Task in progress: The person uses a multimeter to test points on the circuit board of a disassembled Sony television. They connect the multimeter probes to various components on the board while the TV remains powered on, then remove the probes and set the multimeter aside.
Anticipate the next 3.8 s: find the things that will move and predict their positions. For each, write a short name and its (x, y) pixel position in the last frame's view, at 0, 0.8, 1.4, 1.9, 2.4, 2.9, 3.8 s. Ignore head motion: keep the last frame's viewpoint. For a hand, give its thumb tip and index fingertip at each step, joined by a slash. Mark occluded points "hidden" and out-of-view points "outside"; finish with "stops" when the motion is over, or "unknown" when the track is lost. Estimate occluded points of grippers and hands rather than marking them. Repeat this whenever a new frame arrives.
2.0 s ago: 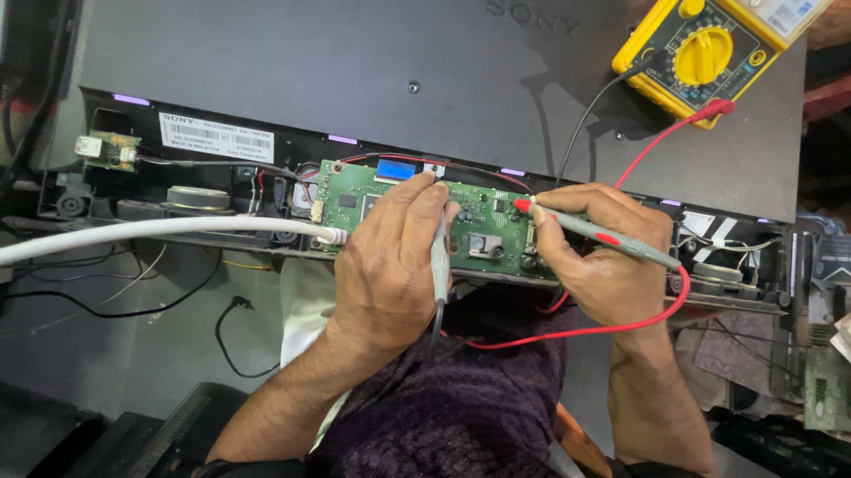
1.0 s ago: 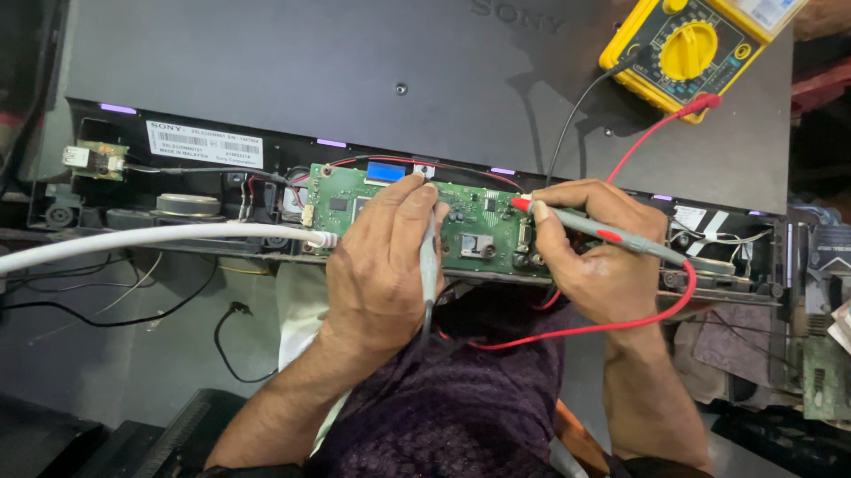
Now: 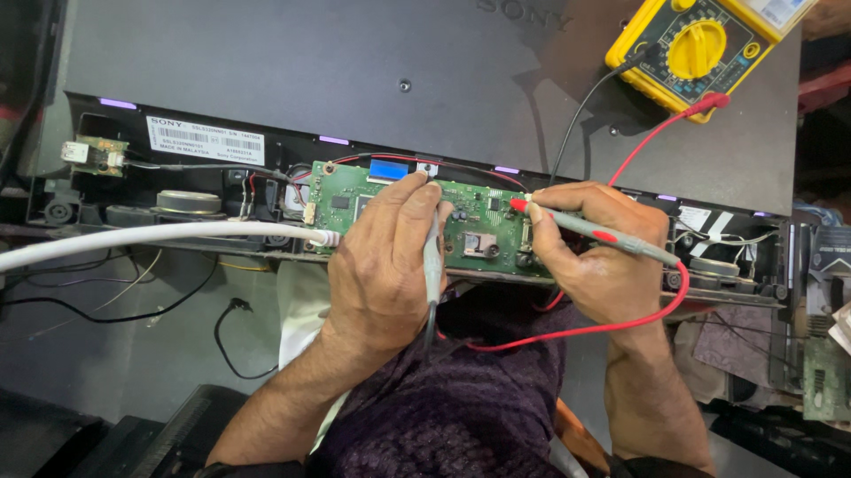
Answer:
grey probe with red tip and lead: (594, 232) (590, 233) (595, 231) (597, 234) (669, 254) (670, 259) (751, 261)
grey probe with black lead: (432, 256) (429, 256) (430, 256) (429, 257) (425, 260) (421, 259) (414, 257)
right hand: (535, 208)/(537, 197) (532, 207)/(534, 197) (537, 205)/(538, 197) (542, 206)/(542, 197) (630, 216)/(630, 204) (630, 223)/(635, 212) (729, 206)/(732, 183)

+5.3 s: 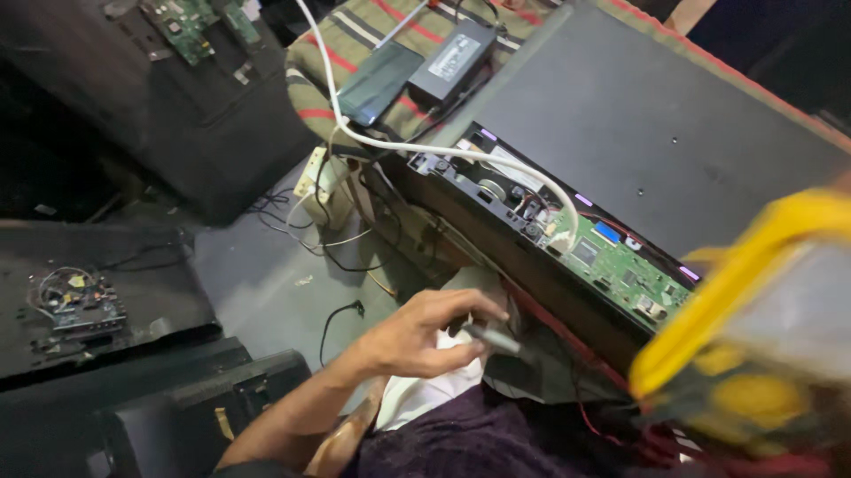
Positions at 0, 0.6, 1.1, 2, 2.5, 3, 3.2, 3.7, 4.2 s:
yellow analog multimeter: hidden (298, 221) outside (208, 132) (275, 96) (336, 18) (339, 21) (341, 28) (341, 28)
grey probe with red tip and lead: hidden (397, 288) (264, 52) hidden hidden hidden hidden hidden hidden
thick white cable: (419, 149) (419, 149) (419, 149) (393, 141) outside (381, 76) (406, 114) (398, 152) (398, 152)
left hand: (478, 349)/(498, 314) (267, 231)/(282, 193) outside (180, 67)/(218, 69) (269, 40)/(301, 35) outside outside outside (407, 185)/(382, 135)

